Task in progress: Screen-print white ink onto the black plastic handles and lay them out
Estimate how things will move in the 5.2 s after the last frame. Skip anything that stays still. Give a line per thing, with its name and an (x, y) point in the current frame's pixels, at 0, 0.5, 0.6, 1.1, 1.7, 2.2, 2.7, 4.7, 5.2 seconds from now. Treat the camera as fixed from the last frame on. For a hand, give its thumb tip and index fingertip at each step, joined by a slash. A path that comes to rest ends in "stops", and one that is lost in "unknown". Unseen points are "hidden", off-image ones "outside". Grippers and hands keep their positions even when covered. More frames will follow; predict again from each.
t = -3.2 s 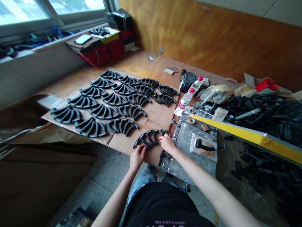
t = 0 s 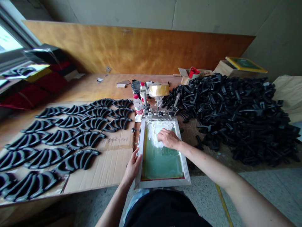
hinged screen-printing frame: (161, 152) (162, 152) (162, 152) (167, 124) (163, 123) (163, 123) (163, 151) (164, 125) (164, 125)
small wooden squeegee: (159, 137) (162, 142) (160, 132) (162, 112) stops
black plastic handle: (163, 139) (163, 139) (163, 139) (163, 139) (128, 154) (132, 158) stops
black plastic handle: hidden hidden hidden hidden hidden (166, 139) hidden (130, 153) (120, 157)
left hand: (141, 154)/(139, 149) (142, 154)/(139, 149) (141, 154)/(138, 148) (129, 124)/(133, 119) (131, 149)/(132, 159) (130, 138)/(130, 143) (134, 146)/(138, 144) (134, 155)/(140, 161) (122, 158)/(119, 170)
right hand: (163, 138)/(161, 138) (163, 142)/(161, 142) (160, 136)/(158, 133) (177, 128)/(176, 129) (187, 143)/(182, 142) (167, 142)/(164, 139) (179, 125)/(182, 125) (174, 147)/(172, 144) (202, 140)/(205, 137)

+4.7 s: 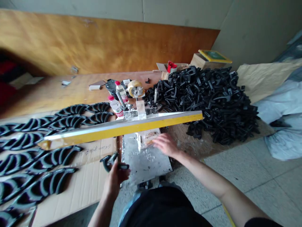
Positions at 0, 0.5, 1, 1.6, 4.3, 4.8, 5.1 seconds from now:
hinged screen-printing frame: (137, 126) (137, 126) (137, 126) (145, 146) (148, 124) (150, 119) (150, 146)
black plastic handle: (109, 162) (101, 168) stops
black plastic handle: hidden (186, 130) (155, 135) hidden (95, 177) stops
left hand: (118, 162)/(124, 167) (105, 168)/(103, 182) (95, 158)/(100, 160) (100, 147)/(113, 145) (99, 175)/(98, 183) (96, 130)/(106, 127) (104, 154)/(115, 149)
right hand: (158, 144)/(157, 141) (186, 131)/(189, 127) (157, 137)/(155, 134) (165, 121)/(162, 118) (173, 122)/(173, 119) (148, 143)/(144, 140) (167, 122)/(163, 121)

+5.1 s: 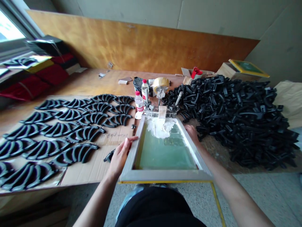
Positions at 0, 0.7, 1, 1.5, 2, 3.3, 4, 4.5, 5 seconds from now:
hinged screen-printing frame: (163, 145) (161, 149) (161, 150) (167, 129) (163, 122) (167, 130) (170, 126) (161, 149) (160, 148)
small wooden squeegee: (162, 112) (162, 134) (160, 133) (162, 110) (162, 110) (162, 110) (162, 110) (162, 110) (161, 138)
black plastic handle: hidden hidden hidden hidden (148, 148) hidden hidden (110, 158) (110, 158)
left hand: (131, 139)/(137, 138) (139, 151)/(138, 146) (140, 151)/(138, 145) (132, 123)/(135, 117) (152, 149)/(156, 153) (127, 123)/(136, 123) (131, 120)/(135, 117) (139, 145)/(138, 140) (141, 148)/(139, 143)
right hand: (184, 126)/(180, 124) (163, 138)/(163, 140) (161, 138)/(159, 136) (183, 117)/(183, 117) (158, 152)/(155, 150) unknown

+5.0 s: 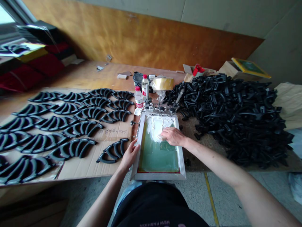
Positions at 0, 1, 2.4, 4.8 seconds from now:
hinged screen-printing frame: (159, 146) (171, 117) (163, 117) (163, 117)
small wooden squeegee: (161, 136) (163, 105) stops
black plastic handle: (123, 146) hidden (124, 140) hidden
black plastic handle: (114, 151) hidden (108, 146) hidden
black plastic handle: hidden (162, 134) (103, 156) hidden
left hand: (140, 145)/(138, 140) (132, 113)/(136, 111) (106, 154)/(107, 160) (119, 145)/(117, 144)
right hand: (165, 136)/(163, 136) (175, 125)/(175, 123) (116, 148)/(122, 145) (189, 136)/(190, 130)

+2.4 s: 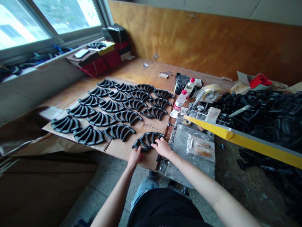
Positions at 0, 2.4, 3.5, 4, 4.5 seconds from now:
hinged screen-printing frame: (231, 134) (231, 134) (235, 141) (201, 163) (198, 160)
small wooden squeegee: (212, 115) (212, 115) (212, 115) (212, 115) (208, 149)
black plastic handle: (159, 138) hidden hidden (170, 129) (170, 129)
black plastic handle: (153, 139) hidden hidden (164, 128) (164, 128)
black plastic handle: (148, 141) hidden hidden (161, 128) (161, 128)
black plastic handle: (143, 143) hidden hidden (157, 129) (157, 129)
black plastic handle: (138, 146) hidden hidden (153, 131) (153, 131)
black plastic handle: hidden (236, 159) (198, 144) hidden hidden
left hand: (142, 146)/(141, 152) (157, 143)/(154, 141) (196, 118)/(196, 121) (182, 151)/(175, 142) (180, 150)/(174, 143)
right hand: (151, 144)/(155, 142) (234, 161)/(236, 154) (191, 151)/(191, 141) (217, 132)/(223, 121) (207, 151)/(206, 153)

